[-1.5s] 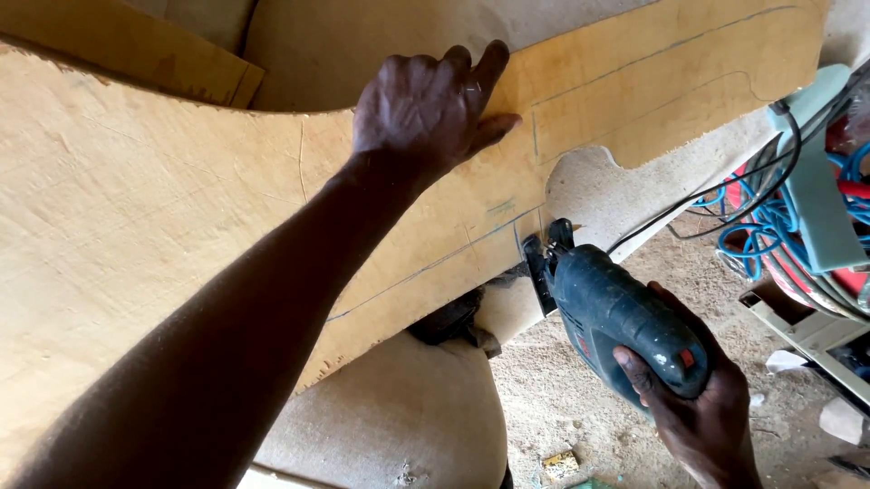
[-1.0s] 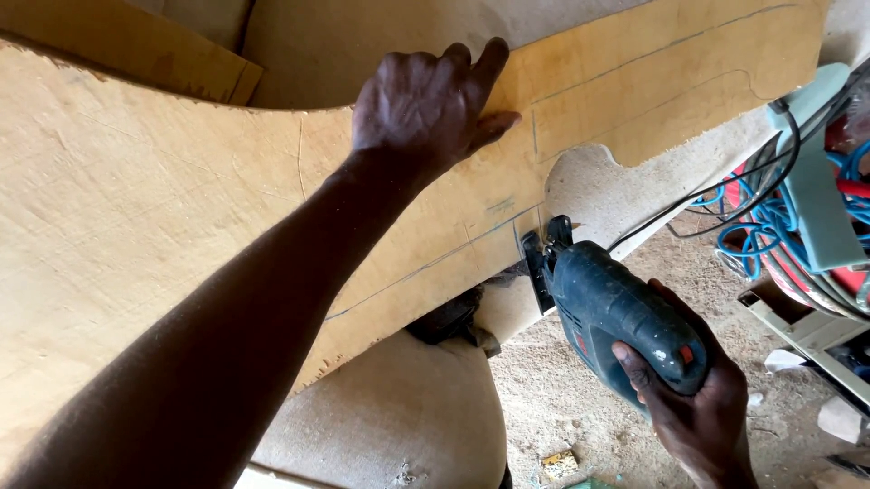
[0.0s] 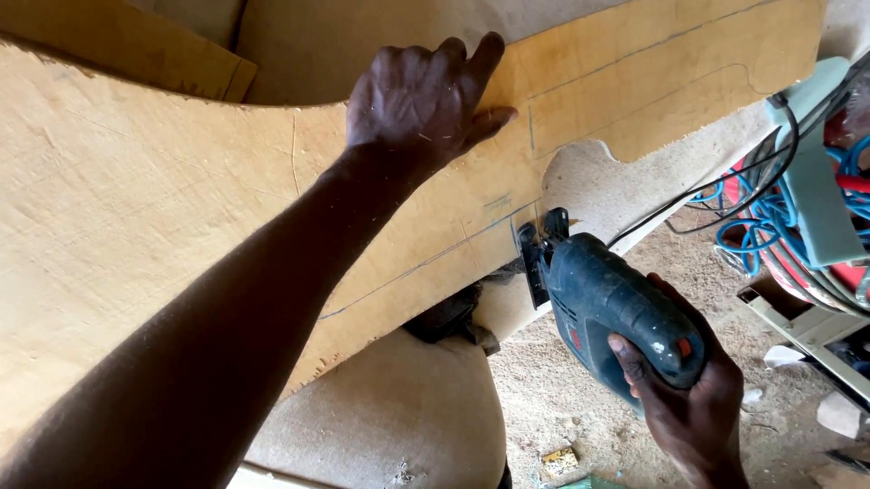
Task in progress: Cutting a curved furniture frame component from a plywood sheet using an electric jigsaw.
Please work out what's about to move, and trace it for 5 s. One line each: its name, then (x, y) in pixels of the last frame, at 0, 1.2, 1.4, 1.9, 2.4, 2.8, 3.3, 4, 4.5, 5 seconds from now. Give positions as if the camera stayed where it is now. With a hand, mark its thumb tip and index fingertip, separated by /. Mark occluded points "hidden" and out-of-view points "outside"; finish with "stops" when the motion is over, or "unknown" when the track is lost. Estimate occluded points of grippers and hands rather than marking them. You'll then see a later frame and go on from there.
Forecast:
blue electric jigsaw: (613, 310) (613, 303) (614, 301) (612, 297) (614, 293) (615, 289) (617, 284) (621, 275) (623, 269) (623, 267)
right hand: (617, 343)/(655, 282) (618, 336)/(659, 277) (617, 332)/(658, 276) (618, 329)/(661, 271) (619, 322)/(660, 267) (620, 318)/(660, 264) (621, 313)/(664, 257) (622, 304)/(662, 252) (627, 298)/(662, 243) (625, 298)/(653, 239)

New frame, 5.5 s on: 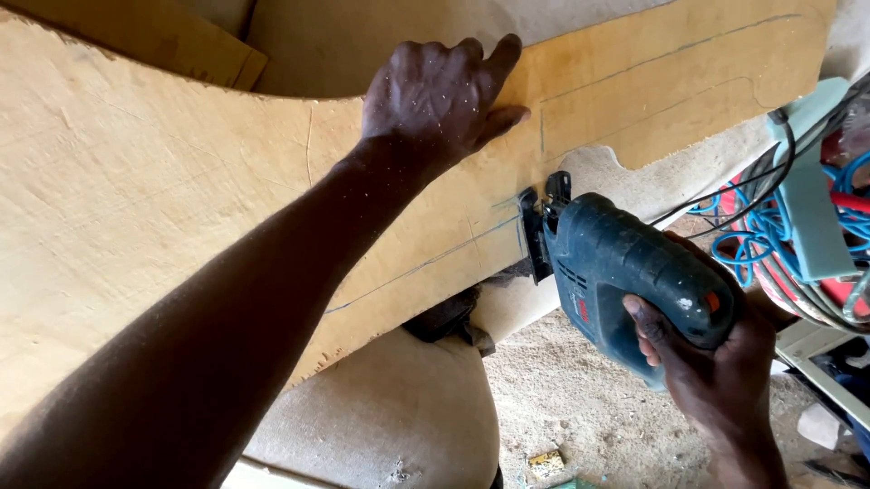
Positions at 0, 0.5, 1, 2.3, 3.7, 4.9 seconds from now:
left hand: (520, 113)/(498, 49) (521, 113)/(498, 48) (521, 114)/(497, 49) (518, 114)/(495, 49) (536, 107)/(504, 56) (533, 89)/(504, 60)
right hand: (631, 303)/(661, 248) (632, 310)/(658, 251) (637, 311)/(664, 247) (653, 316)/(682, 244) (643, 313)/(663, 242) (645, 317)/(666, 237)

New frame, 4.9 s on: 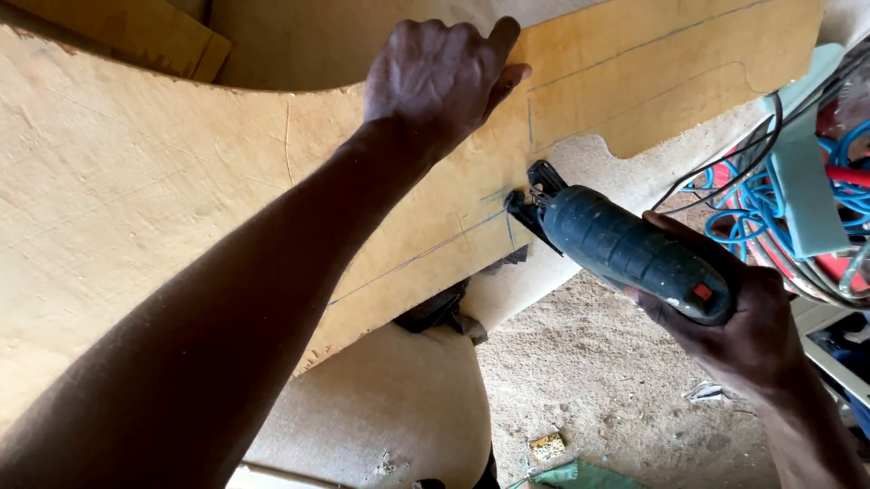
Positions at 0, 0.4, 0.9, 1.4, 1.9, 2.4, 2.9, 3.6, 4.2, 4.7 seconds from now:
blue electric jigsaw: (623, 247) (624, 248) (623, 255) (629, 256) (628, 257) (630, 259) (624, 261) (613, 259) stops
left hand: (520, 70)/(490, 39) (522, 69)/(491, 38) (521, 70)/(493, 35) (529, 66)/(497, 32) (527, 67)/(497, 31) (528, 69)/(498, 32) (526, 69)/(496, 37) (525, 67)/(498, 26) (524, 63)/outside (526, 60)/outside
right hand: (636, 300)/(657, 218) (635, 297)/(657, 224) (631, 302)/(654, 227) (634, 301)/(658, 226) (632, 300)/(656, 226) (634, 302)/(657, 230) (630, 303)/(649, 248) (626, 297)/(626, 308) (621, 287)/(630, 305) (620, 281)/(627, 299)

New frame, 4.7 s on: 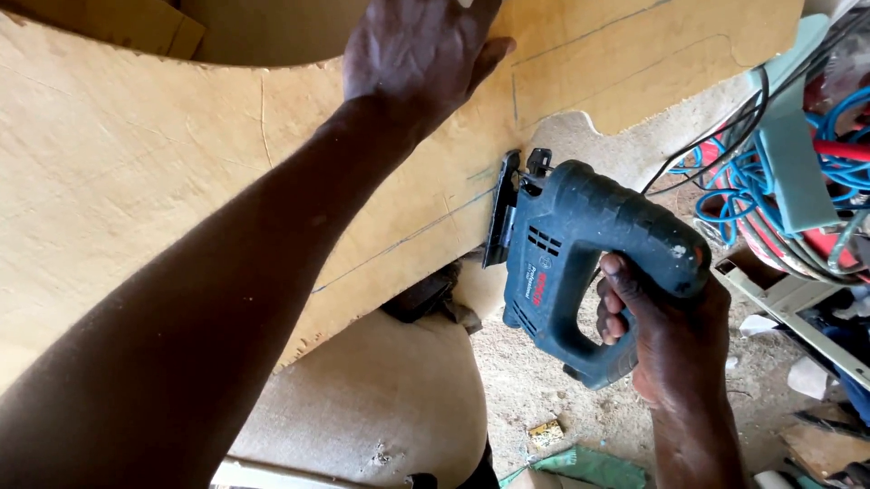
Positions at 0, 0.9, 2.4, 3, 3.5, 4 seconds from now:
blue electric jigsaw: (593, 236) (588, 235) (588, 233) (588, 231) (589, 228) (613, 264)
left hand: (506, 42)/outside (508, 43)/outside (511, 42)/outside (511, 42)/outside (507, 38)/outside (518, 36)/(471, 11)
right hand: (606, 261)/(613, 279) (605, 259)/(599, 275) (605, 253)/(601, 272) (605, 250)/(601, 265) (606, 250)/(604, 261) (614, 295)/(622, 300)

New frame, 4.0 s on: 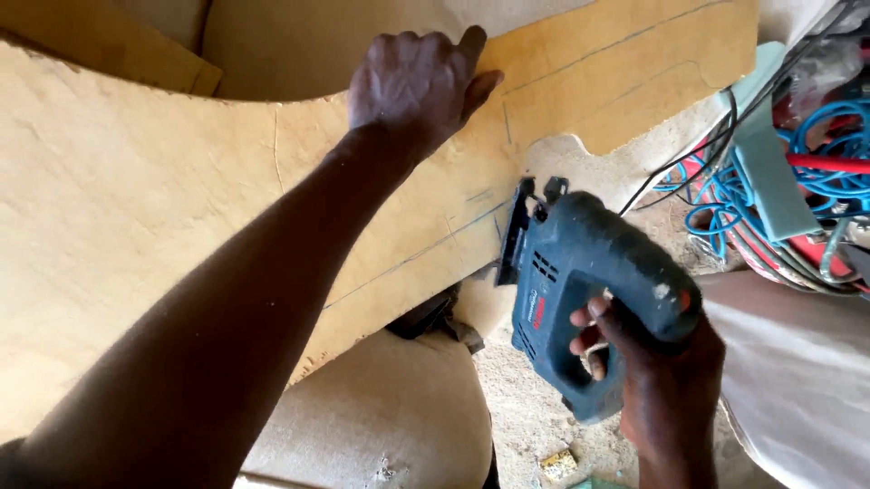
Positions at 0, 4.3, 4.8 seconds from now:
curved plywood sheet with pencil lines: (252, 177) (418, 288) (425, 279)
left hand: (495, 77)/(454, 57) (393, 478)/(401, 443) outside/(436, 463)

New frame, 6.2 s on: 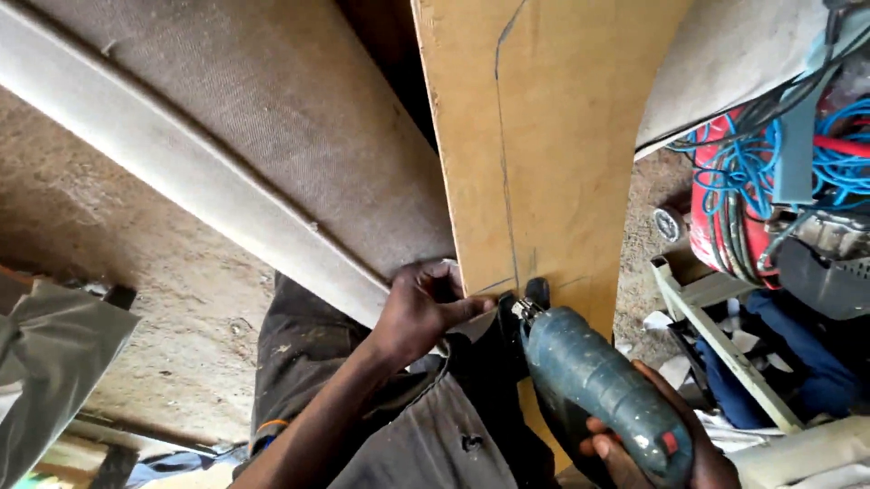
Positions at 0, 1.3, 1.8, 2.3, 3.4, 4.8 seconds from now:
blue electric jigsaw: (593, 384) (591, 366) (588, 370) (583, 377) (574, 372) (583, 367)
curved plywood sheet with pencil lines: (551, 115) (563, 88) (551, 70) (541, 54) (538, 86) (534, 88)
left hand: (494, 302)/(460, 310) (510, 288)/(507, 278) unknown
right hand: (602, 440)/(636, 365) (634, 348)/(588, 410) unknown

